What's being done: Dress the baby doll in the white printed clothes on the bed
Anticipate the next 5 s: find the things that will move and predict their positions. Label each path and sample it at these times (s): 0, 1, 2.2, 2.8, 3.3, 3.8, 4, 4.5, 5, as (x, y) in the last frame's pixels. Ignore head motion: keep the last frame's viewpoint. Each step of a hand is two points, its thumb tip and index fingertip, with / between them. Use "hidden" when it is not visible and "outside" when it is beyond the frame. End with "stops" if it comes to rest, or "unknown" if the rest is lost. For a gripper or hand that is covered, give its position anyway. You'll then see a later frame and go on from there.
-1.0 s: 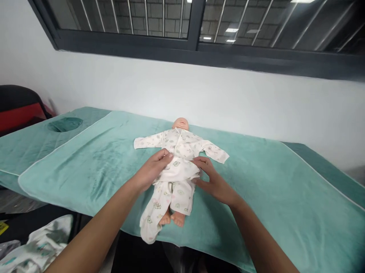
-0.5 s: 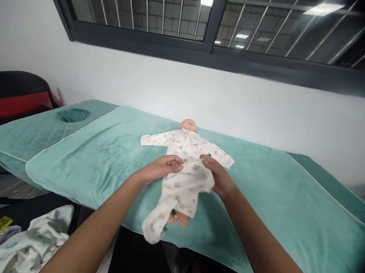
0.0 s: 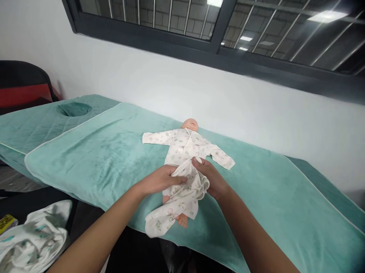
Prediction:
white printed baby pants: (182, 193) (181, 191) (171, 220) (178, 210) (170, 194) (171, 192) (171, 189) (175, 193) (175, 193)
white printed baby shirt: (187, 145) (187, 145) (187, 145) (187, 145) (187, 145) (187, 145) (187, 145) (188, 145) (192, 151)
left hand: (189, 177)/(188, 182) (186, 180)/(188, 175) (166, 218)/(164, 212) (167, 194)/(164, 198) (166, 167)/(166, 166) (162, 170)/(164, 164) (162, 167)/(166, 160) (180, 165)/(183, 155) (146, 146)/(146, 146)
right hand: (195, 158)/(191, 169) (192, 167)/(187, 169) (179, 194)/(177, 197) (178, 193)/(179, 190) (176, 182)/(174, 179) (186, 176)/(179, 173) (183, 177)/(179, 175) (187, 164)/(187, 161) (243, 174)/(244, 177)

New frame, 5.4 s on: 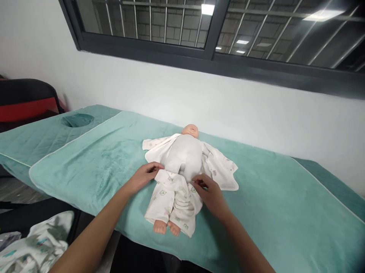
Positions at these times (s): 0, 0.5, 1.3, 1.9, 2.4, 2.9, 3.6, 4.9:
white printed baby pants: (175, 199) (174, 204) (175, 201) (176, 206) (178, 206) (179, 195) (180, 187) (183, 186)
left hand: (163, 172)/(164, 172) (160, 181)/(156, 180) (174, 175)/(177, 177) (170, 182)/(176, 181) (169, 191)/(160, 189) (175, 163)/(172, 166) (176, 149)/(174, 152) (172, 155)/(168, 154)
right hand: (193, 182)/(194, 184) (195, 203)/(194, 202) (191, 178)/(186, 173) (182, 191)/(193, 190) (194, 201)/(210, 204) (201, 174)/(197, 164) (198, 152)/(201, 154) (202, 158)/(206, 157)

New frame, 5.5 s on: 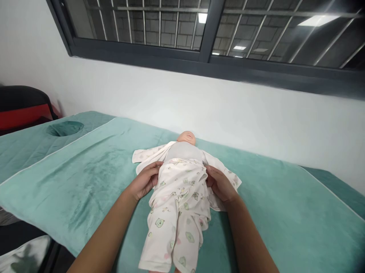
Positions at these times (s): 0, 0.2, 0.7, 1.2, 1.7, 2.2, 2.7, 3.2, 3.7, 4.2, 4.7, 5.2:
white printed baby pants: (178, 209) (178, 208) (177, 208) (172, 211) (172, 208) (184, 212) (182, 211) (180, 217) (180, 221) (181, 215) (186, 215) (188, 207)
left hand: (163, 172)/(165, 166) (162, 180)/(166, 168) (165, 182)/(170, 169) (163, 173)/(162, 171) (169, 163)/(161, 169) (160, 154)/(156, 155) (172, 159)/(171, 160) (168, 167)/(161, 167) (161, 183)/(162, 180) (161, 169)/(160, 166) (127, 202)/(131, 195) (93, 228)/(101, 220)
right hand: (205, 170)/(203, 174) (202, 180)/(200, 175) (202, 176)/(202, 175) (195, 172)/(197, 172) (196, 159)/(198, 166) (205, 166)/(205, 172) (195, 165)/(199, 170) (204, 184)/(208, 187) (200, 182)/(201, 166) (201, 171)/(197, 165) (198, 177)/(198, 163) (196, 177)/(194, 161)

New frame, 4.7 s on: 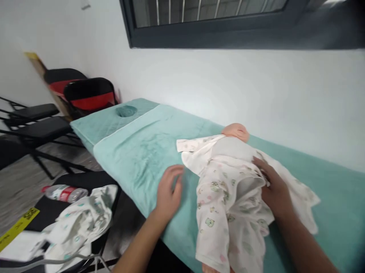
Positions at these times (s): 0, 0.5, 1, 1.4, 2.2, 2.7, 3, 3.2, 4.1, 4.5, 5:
white printed baby pants: (233, 212) (235, 205) (231, 199) (225, 201) (228, 202) (225, 201) (226, 202) (228, 203) (225, 194) (224, 193) (222, 194)
left hand: (177, 181)/(182, 177) (155, 193)/(159, 189) (236, 159)/(228, 158) (227, 141)/(224, 143) (215, 163)/(212, 163) (213, 158)/(205, 160) (214, 161)/(209, 156) (216, 162)/(210, 156) (216, 140)/(216, 145) (216, 142)/(216, 145) (210, 143)/(213, 137)

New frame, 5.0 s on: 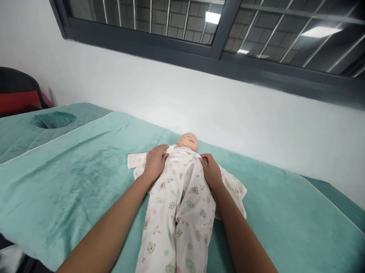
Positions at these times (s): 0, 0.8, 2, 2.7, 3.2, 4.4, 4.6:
white printed baby pants: (178, 209) (179, 211) (175, 211) (177, 216) (177, 205) (174, 227) (179, 216)
baby doll: (183, 171) (184, 172) (182, 172) (182, 181) stops
left hand: (165, 154)/(169, 148) (160, 169)/(166, 169) (164, 163)/(167, 159) outside/(145, 269) outside outside outside
right hand: (201, 158)/(199, 159) (203, 179)/(197, 171) (202, 171)/(199, 165) outside outside outside outside

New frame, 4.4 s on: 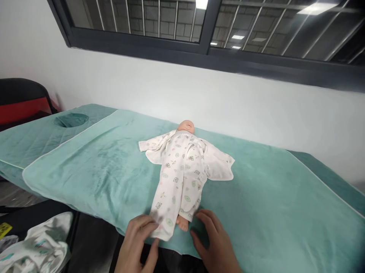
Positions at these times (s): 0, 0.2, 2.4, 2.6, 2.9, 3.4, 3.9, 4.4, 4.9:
white printed baby pants: (180, 180) (183, 175) (180, 190) (183, 188) (183, 186) (188, 190) stops
left hand: (154, 236)/(160, 224) (174, 233)/(182, 217) (159, 175)/(162, 166) (169, 166)/(175, 160) (173, 167)/(177, 162) (172, 168)/(175, 166) (169, 174)/(169, 179) (166, 177)/(168, 184) (154, 154)/(151, 150)
right hand: (196, 227)/(194, 216) (193, 223)/(189, 215) (206, 188)/(200, 177) (192, 176)/(187, 167) unknown

